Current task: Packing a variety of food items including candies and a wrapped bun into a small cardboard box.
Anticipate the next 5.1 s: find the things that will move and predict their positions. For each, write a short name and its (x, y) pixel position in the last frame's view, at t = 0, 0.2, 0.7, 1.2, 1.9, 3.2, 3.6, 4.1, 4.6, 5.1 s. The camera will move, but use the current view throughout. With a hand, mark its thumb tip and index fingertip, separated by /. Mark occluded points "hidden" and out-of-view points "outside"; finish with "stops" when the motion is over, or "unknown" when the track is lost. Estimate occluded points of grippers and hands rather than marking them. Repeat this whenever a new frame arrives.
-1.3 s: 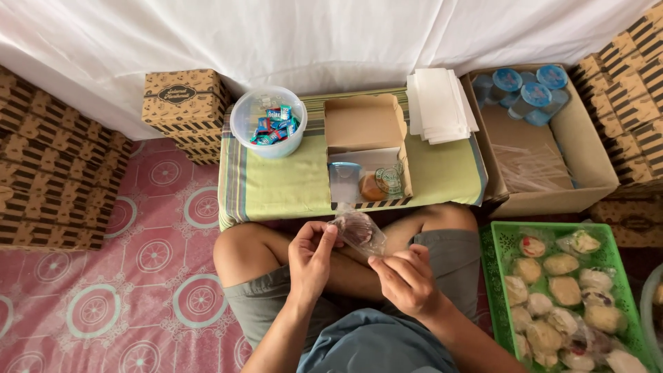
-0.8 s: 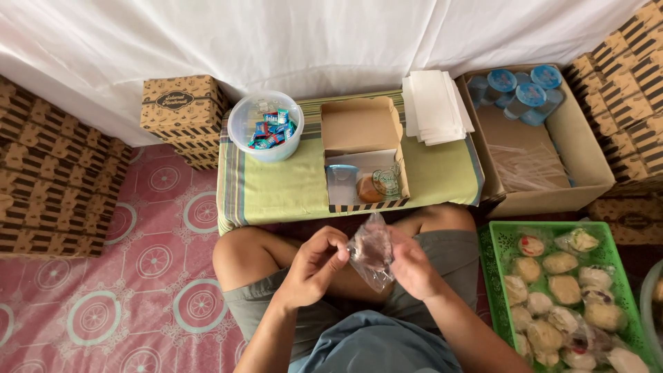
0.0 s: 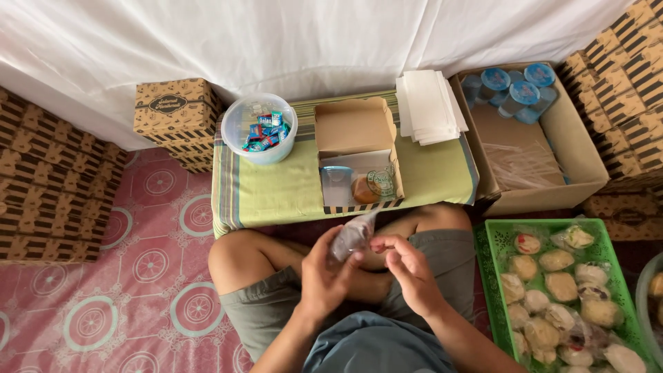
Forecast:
plastic-wrapped dark brown cake: (350, 240) (360, 237) (380, 156) (377, 160) (376, 164) (372, 162) (370, 164) (372, 162) stops
left hand: (357, 263)/(344, 229) (358, 255)/(357, 231) (355, 160)/(339, 145) (361, 177)/(365, 153) (360, 178)/(361, 159) (360, 190)/(357, 163) (352, 184)/(355, 164) (352, 175)/(353, 161) (287, 166)/(285, 158) (273, 137)/(274, 131)
right hand: (389, 256)/(373, 246) (387, 253)/(390, 229) (385, 158)/(394, 150) (378, 166)/(393, 152) (382, 174)/(381, 151) (388, 172)/(387, 154) (391, 170)/(388, 157) (383, 172)/(383, 150) (419, 176)/(420, 171) (427, 183)/(426, 173)

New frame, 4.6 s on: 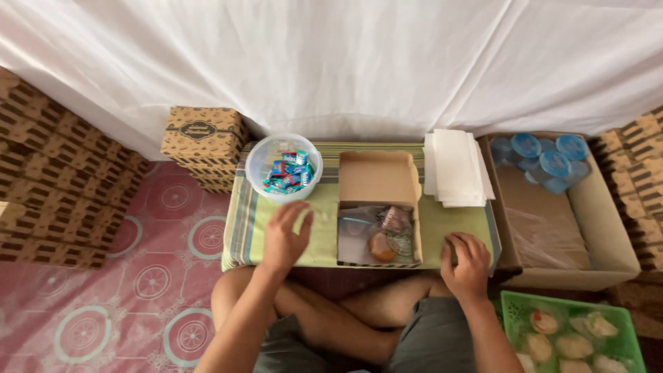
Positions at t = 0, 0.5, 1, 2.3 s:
left hand: (311, 213)/(311, 206) (300, 175)/(302, 169) (317, 176)/(317, 169) (382, 250)/(384, 244)
right hand: (445, 244)/(446, 237) (452, 251)/(452, 240) (450, 252)/(452, 241) (405, 249)/(406, 244)

